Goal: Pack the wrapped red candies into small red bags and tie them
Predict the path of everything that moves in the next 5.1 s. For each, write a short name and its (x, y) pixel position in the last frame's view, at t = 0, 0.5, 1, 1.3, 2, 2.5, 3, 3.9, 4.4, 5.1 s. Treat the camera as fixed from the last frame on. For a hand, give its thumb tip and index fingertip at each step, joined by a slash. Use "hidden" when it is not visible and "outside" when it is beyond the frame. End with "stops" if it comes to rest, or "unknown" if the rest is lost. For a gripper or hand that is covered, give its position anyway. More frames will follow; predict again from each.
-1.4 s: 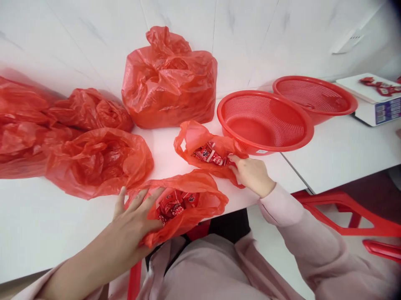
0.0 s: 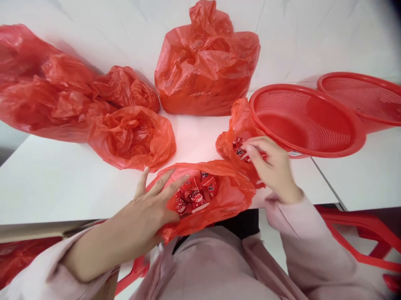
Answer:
small red plastic bag of candies: (202, 196) (198, 197) (193, 201) (192, 196) (186, 210) (188, 195) (177, 199) (188, 199) (195, 195) (197, 192)
small red plastic bag of candies: (240, 146) (256, 149) stops
left hand: (167, 223)/(173, 228) (173, 228)/(177, 230) (167, 230)/(174, 231) (155, 219)/(178, 207) (161, 149)/(182, 94) (186, 127)/(190, 148) (189, 170)/(195, 174) (143, 194)/(146, 203) (177, 172)/(178, 179) (176, 174)/(176, 181)
right hand: (246, 151)/(238, 151) (211, 176)/(207, 172) (202, 203)/(188, 205) (209, 195)/(198, 184) (223, 129)/(232, 144) (188, 145)/(180, 134) (200, 139)/(190, 144) (227, 181)/(233, 193) (202, 178)/(203, 179) (209, 176)/(211, 179)

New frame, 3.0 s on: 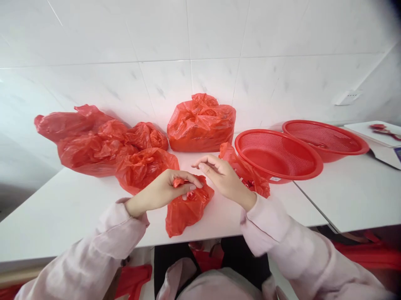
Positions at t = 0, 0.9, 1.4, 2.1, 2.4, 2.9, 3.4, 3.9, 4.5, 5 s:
small red plastic bag of candies: (188, 207) (193, 221) (199, 220) (200, 218) (200, 214) (200, 218) (206, 236) (206, 211) (194, 225) (197, 217)
left hand: (195, 187)/(199, 190) (156, 217)/(156, 226) (184, 198)/(183, 206) (182, 202)/(181, 209) (171, 208)/(171, 216) (172, 200)/(186, 212) (197, 208)/(197, 227) (206, 214)/(206, 213) (192, 205)/(192, 198) (193, 206)/(194, 203)
right hand: (201, 167)/(195, 171) (225, 204)/(231, 216) (204, 202)/(205, 204) (210, 202)/(212, 205) (228, 195)/(234, 206) (215, 202)/(219, 206) (205, 203)/(198, 191) (217, 214)/(213, 215) (201, 205)/(196, 201) (201, 207)/(197, 206)

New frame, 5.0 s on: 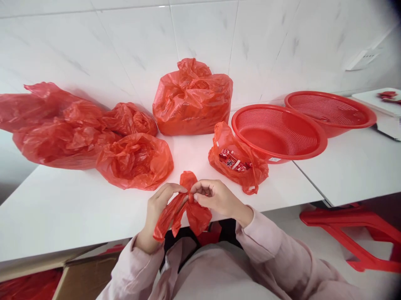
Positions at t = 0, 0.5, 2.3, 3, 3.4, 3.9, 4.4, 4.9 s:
small red plastic bag of candies: (190, 208) (196, 224) hidden hidden hidden hidden hidden hidden
small red plastic bag of candies: (238, 159) (238, 159) (237, 160) (223, 144) (192, 162) (196, 174) (191, 178) (209, 181)
left hand: (186, 197)/(186, 194) (193, 201)/(191, 202) unknown
right hand: (195, 197)/(190, 197) (200, 196)/(202, 198) (249, 187)/(261, 174) (301, 77)/(310, 59) (243, 78)/(239, 90) (191, 136)/(181, 125) (219, 148)/(216, 138) (206, 151)/(195, 150)

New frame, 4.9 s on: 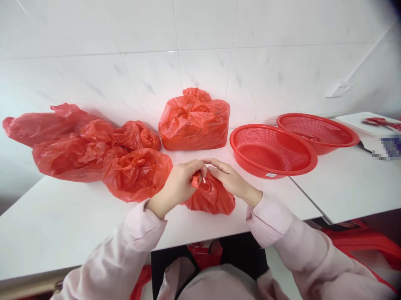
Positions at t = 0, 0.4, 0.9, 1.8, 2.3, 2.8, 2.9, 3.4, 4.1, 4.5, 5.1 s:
small red plastic bag of candies: (210, 195) (208, 209) (204, 208) (209, 210) (210, 215) (210, 216) (210, 216) (208, 213) (207, 208) (208, 213) (203, 200)
left hand: (197, 179)/(204, 181) (199, 186)/(210, 179) (187, 195)/(196, 190) (184, 195)/(186, 199) (191, 207)/(193, 206) (192, 208)/(195, 206) (193, 207)/(195, 206) (186, 194)/(186, 203) (166, 191)/(174, 201) (209, 190)/(210, 198) (197, 187)/(201, 185)
right hand: (208, 167)/(198, 166) (207, 187)/(201, 186) (222, 170)/(233, 181) (222, 187)/(224, 193) (214, 192)/(217, 199) (210, 193)/(213, 200) (209, 194)/(212, 200) (217, 183)/(218, 192) (221, 172)/(227, 182) (188, 177)/(190, 178) (209, 185)/(213, 186)

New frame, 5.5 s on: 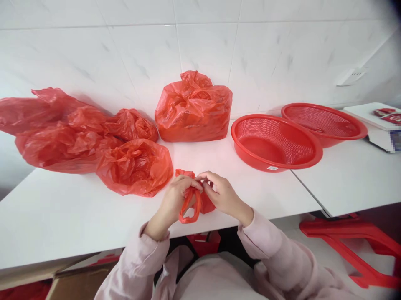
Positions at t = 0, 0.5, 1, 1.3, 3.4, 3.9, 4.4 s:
small red plastic bag of candies: (193, 198) (197, 214) (191, 213) (192, 211) outside hidden hidden
left hand: (196, 194)/(199, 191) (192, 192)/(197, 186) (188, 194)/(189, 198) (166, 187)/(163, 194) unknown
right hand: (207, 185)/(197, 183) (199, 187)/(195, 184) (203, 204)/(199, 204) (207, 205)/(202, 206) (203, 217)/(203, 217) (107, 255)/(102, 233) unknown

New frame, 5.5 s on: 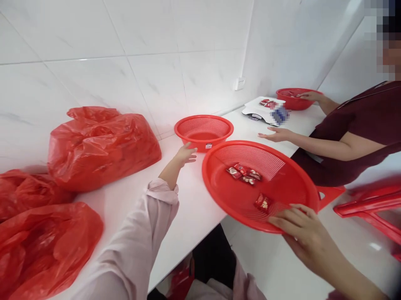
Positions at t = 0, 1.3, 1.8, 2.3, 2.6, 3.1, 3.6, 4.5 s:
red plastic colander basket with a few candies: (260, 183) (192, 145) stops
left hand: (195, 146)/(195, 145) (186, 166)/(192, 160) unknown
right hand: (281, 224)/(268, 221) (162, 208)/(158, 206) (92, 269)/(114, 251) outside outside outside outside outside

